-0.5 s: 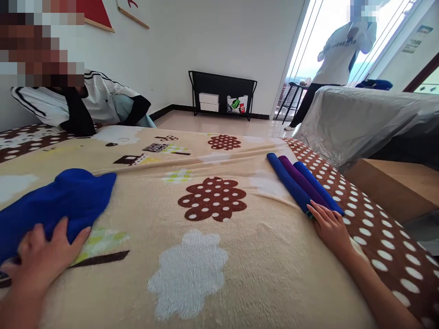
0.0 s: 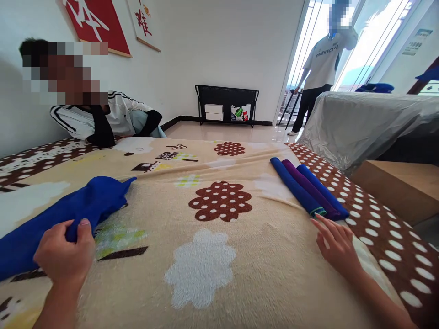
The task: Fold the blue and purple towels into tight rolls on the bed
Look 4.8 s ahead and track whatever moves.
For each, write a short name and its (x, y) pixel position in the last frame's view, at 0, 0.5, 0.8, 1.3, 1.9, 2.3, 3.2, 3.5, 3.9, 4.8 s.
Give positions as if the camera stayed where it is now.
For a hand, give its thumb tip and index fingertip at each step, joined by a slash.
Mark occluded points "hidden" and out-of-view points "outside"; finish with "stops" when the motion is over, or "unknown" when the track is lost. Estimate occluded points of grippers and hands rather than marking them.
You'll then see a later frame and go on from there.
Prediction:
plain blue towel: (89, 207) (200, 260) (197, 260) (194, 258) (217, 259) (232, 255) (211, 178) (208, 222) (208, 232) (208, 248)
left hand: (88, 220)/(79, 220) (257, 308)/(257, 277) (227, 291)/(234, 291) (238, 282)/(218, 291) (198, 243)/(196, 256) (159, 279)/(165, 258) (110, 187)/(108, 184) unknown
right hand: (320, 232)/(312, 221) (244, 280)/(241, 283) (240, 287)/(236, 300) (229, 295)/(235, 288) (273, 237)/(266, 228) (342, 228)/(333, 217) (328, 179)/(326, 170) (310, 252)/(306, 244) unknown

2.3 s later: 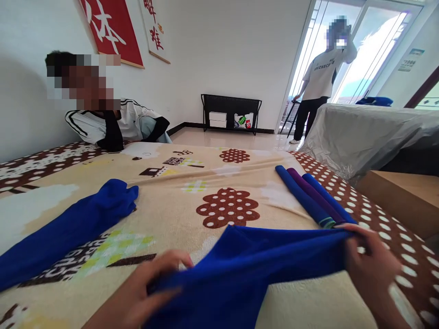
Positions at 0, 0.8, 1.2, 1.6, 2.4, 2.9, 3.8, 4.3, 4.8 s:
plain blue towel: (244, 267) (220, 186) (216, 229) (215, 239) (212, 256) (211, 248) (216, 251) stops
left hand: (175, 290)/(179, 268) (127, 193)/(124, 190) unknown
right hand: (357, 241)/(346, 229) (340, 190)/(337, 181) (322, 266)/(317, 257) unknown

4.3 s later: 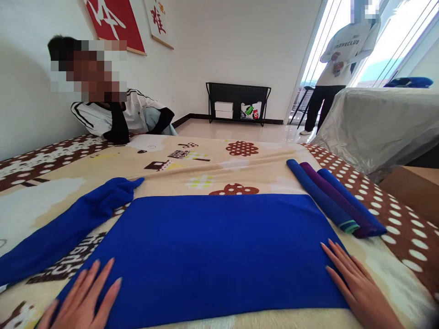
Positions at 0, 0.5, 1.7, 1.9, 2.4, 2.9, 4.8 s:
plain blue towel: (219, 254) (220, 256) (220, 251) (217, 253) (220, 252) (218, 250) (256, 230)
right hand: (330, 276)/(323, 249) (341, 279)/(341, 260) (304, 217)/(305, 205) (297, 214)/(297, 203) (281, 207)/(283, 195) (309, 231)/(308, 216) outside/(414, 114)

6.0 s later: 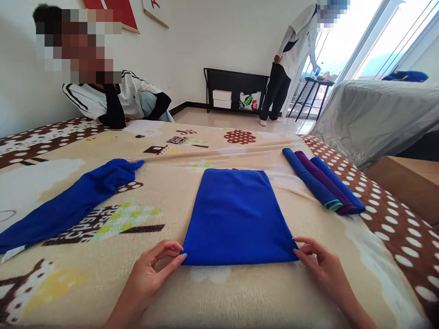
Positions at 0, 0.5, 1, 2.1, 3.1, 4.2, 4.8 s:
plain blue towel: (237, 216) (238, 222) stops
left hand: (185, 256)/(181, 252) (175, 276)/(179, 263) (180, 278)/(183, 273) (234, 201)/(236, 189) unknown
right hand: (296, 252)/(294, 241) (307, 268)/(303, 252) (309, 278)/(301, 263) (240, 198)/(242, 185) (281, 292)/(280, 260) (304, 273)/(297, 268) (298, 260)/(295, 254)

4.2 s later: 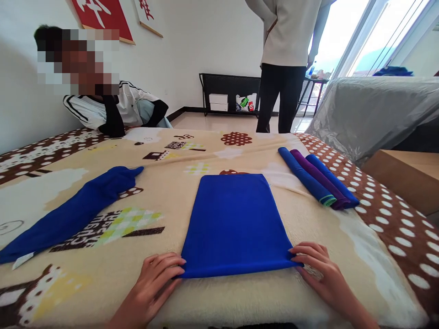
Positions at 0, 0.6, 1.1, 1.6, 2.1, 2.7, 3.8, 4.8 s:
left hand: (174, 277)/(184, 274) (183, 285)/(193, 265) (187, 252)/(189, 246) (229, 251)/(234, 248) (181, 264)/(183, 260) (182, 256)/(181, 253) (207, 256)/(216, 249) (170, 270)/(175, 260)
right hand: (298, 267)/(291, 263) (293, 255)/(290, 250) (289, 244)/(287, 241) (251, 257)/(242, 252) (292, 264)/(281, 245) (290, 244)/(288, 241) (265, 255)/(251, 245) (298, 257)/(290, 247)

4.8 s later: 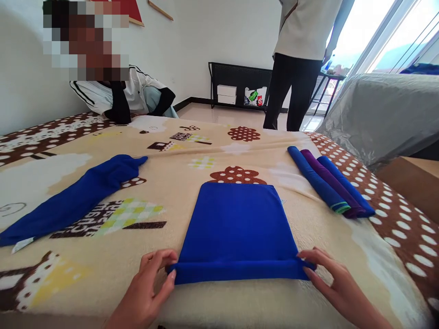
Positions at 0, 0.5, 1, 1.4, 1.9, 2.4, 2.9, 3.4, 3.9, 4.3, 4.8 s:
plain blue towel: (239, 233) (238, 231) (239, 230) (238, 232) (237, 228) (237, 224) (237, 225) (239, 238) (239, 235) (239, 235) (237, 222)
left hand: (170, 269)/(176, 258) (218, 272)/(231, 259) (233, 276)/(245, 255) (181, 279)/(197, 261) (181, 255)/(187, 244) (209, 256)/(212, 234) (188, 256)/(208, 241) (193, 251)/(203, 237) (195, 264)/(203, 239) (198, 267)/(219, 243) (194, 229)/(199, 222)
right hand: (307, 267)/(298, 256) (277, 269)/(267, 252) (254, 278)/(242, 252) (297, 279)/(288, 256) (299, 255)/(292, 245) (273, 258)/(271, 234) (291, 256)/(279, 242) (286, 248)/(280, 234) (288, 263)/(282, 237) (289, 263)/(276, 240) (290, 226)/(282, 221)

